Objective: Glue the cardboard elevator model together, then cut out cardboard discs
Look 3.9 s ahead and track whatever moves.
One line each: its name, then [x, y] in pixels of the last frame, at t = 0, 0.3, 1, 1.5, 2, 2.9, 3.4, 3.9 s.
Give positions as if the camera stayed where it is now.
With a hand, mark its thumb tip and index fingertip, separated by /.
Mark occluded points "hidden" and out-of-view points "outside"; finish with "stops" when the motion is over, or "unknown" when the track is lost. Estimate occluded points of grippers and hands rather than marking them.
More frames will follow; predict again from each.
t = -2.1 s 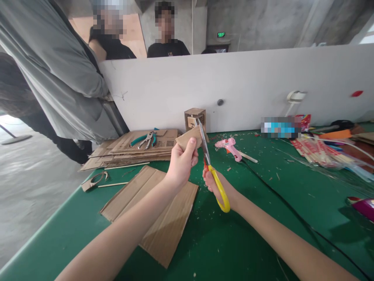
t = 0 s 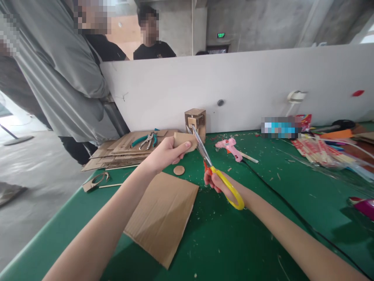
left hand: [192, 142]/[182, 155] [191, 149]/[178, 159] [195, 138]/[193, 153] [194, 138]/[190, 150] [192, 137]/[190, 148] [197, 141]/[193, 151] stops
right hand: [210, 174]/[208, 184] [207, 175]/[209, 186] [206, 173]/[201, 183] [208, 172]/[201, 179] [204, 175]/[199, 180] [200, 174]/[203, 182] [203, 174]/[206, 182] [202, 173]/[207, 183]

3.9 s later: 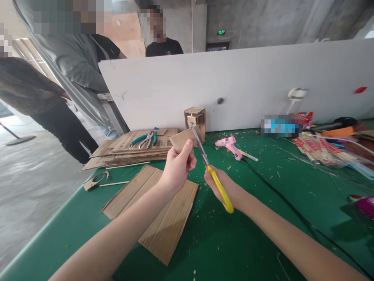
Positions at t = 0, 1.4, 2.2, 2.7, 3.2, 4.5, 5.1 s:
scissors with yellow and red handles: [208, 165] [210, 164] [210, 164] [214, 162] [217, 156] [207, 164] [210, 162]
small cardboard piece for a disc: [183, 140] [184, 141] [183, 144] [182, 149] [189, 153] [183, 142] [180, 139]
left hand: [195, 139]/[191, 151] [196, 142]/[185, 158] [194, 148]/[179, 160] [190, 156]/[176, 165] [199, 157]/[194, 155] [192, 142]/[188, 141] [184, 139]/[176, 141]
right hand: [201, 172]/[206, 181] [206, 169]/[211, 179] [208, 172]/[211, 182] [210, 169]/[224, 177] [217, 154]/[206, 172] [202, 171]/[203, 178] [204, 168]/[205, 175]

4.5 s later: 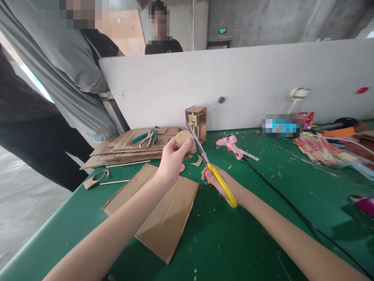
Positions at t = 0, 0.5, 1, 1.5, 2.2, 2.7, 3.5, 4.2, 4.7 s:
scissors with yellow and red handles: [209, 163] [211, 161] [215, 158] [214, 160] [212, 164] stops
small cardboard piece for a disc: [185, 141] [182, 138] [190, 144] [180, 134] [186, 138] stops
left hand: [194, 141]/[190, 140] [186, 138]/[178, 140] [194, 145]/[190, 145] [186, 138]/[184, 139] [191, 142]/[191, 146] [193, 143]/[193, 147] [192, 144]/[192, 148] [190, 146]/[185, 151] [193, 138]/[188, 150]
right hand: [204, 170]/[204, 177] [205, 167]/[206, 174] [210, 160]/[207, 172] unknown

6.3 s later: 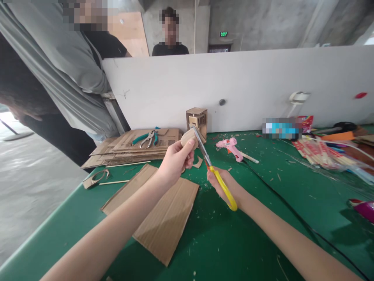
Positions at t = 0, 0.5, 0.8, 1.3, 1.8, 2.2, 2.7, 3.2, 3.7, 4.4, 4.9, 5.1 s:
small cardboard piece for a disc: [189, 139] [190, 141] [188, 143] [186, 145] [188, 143] [190, 145] [189, 145] [183, 145] [184, 145] [184, 147] [181, 148] [180, 148]
left hand: [196, 140]/[190, 149] [199, 142]/[190, 150] [195, 143]/[186, 152] [193, 148]/[181, 162] [197, 140]/[192, 149] [198, 145]/[188, 154] [196, 148]/[186, 158] [190, 151]/[177, 156] [192, 150]/[184, 155] [193, 153]/[180, 157] [189, 155]/[180, 159] [188, 154]/[181, 157]
right hand: [206, 172]/[211, 182] [206, 171]/[211, 183] [206, 172]/[214, 185] [204, 174]/[214, 186] [203, 173]/[212, 183] [207, 176]/[207, 182] [202, 176]/[212, 184] [202, 182]/[202, 181] [203, 180]/[201, 181] [201, 178]/[209, 188] [199, 181]/[212, 188] [200, 180]/[214, 188]

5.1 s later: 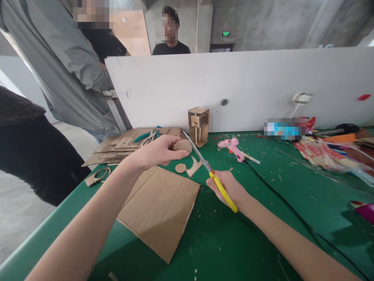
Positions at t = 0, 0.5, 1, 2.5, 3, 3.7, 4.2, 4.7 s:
scissors with yellow and red handles: [210, 173] [218, 161] [218, 162] [207, 160] [209, 160] [207, 162] stops
small cardboard piece for a disc: [183, 147] [186, 142] [189, 138] [189, 131] [186, 132] [191, 135] stops
left hand: [191, 153]/[184, 156] [194, 147]/[187, 144] [192, 145]/[190, 142] [194, 133]/[190, 135] [193, 133]/[189, 133] [198, 135]/[192, 143] stops
right hand: [203, 179]/[216, 187] [215, 165]/[210, 178] [217, 165]/[209, 177] [202, 167]/[201, 171] [204, 164]/[202, 171] [198, 170]/[200, 171] stops

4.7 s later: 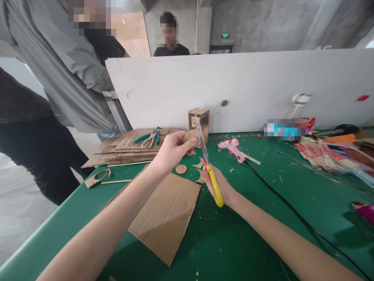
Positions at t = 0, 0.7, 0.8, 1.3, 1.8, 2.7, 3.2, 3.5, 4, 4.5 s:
small cardboard piece for a disc: [192, 138] [192, 138] [191, 138] [189, 141] [190, 139] [189, 139] [188, 142] [188, 143] [185, 143] [192, 141]
left hand: [199, 139]/[194, 145] [200, 139]/[194, 145] [200, 139]/[194, 145] [195, 142]/[186, 150] [198, 137]/[194, 145] [196, 142]/[188, 155] [194, 146]/[184, 157] [193, 148]/[183, 157] [192, 148]/[185, 155] [195, 139]/[191, 150]
right hand: [199, 169]/[202, 173] [200, 170]/[206, 176] [201, 170]/[205, 176] [200, 172]/[207, 178] [201, 170]/[205, 175] [201, 171]/[204, 176] [200, 172]/[207, 178] [201, 174]/[203, 178] [199, 173]/[207, 180] [203, 171]/[203, 174]

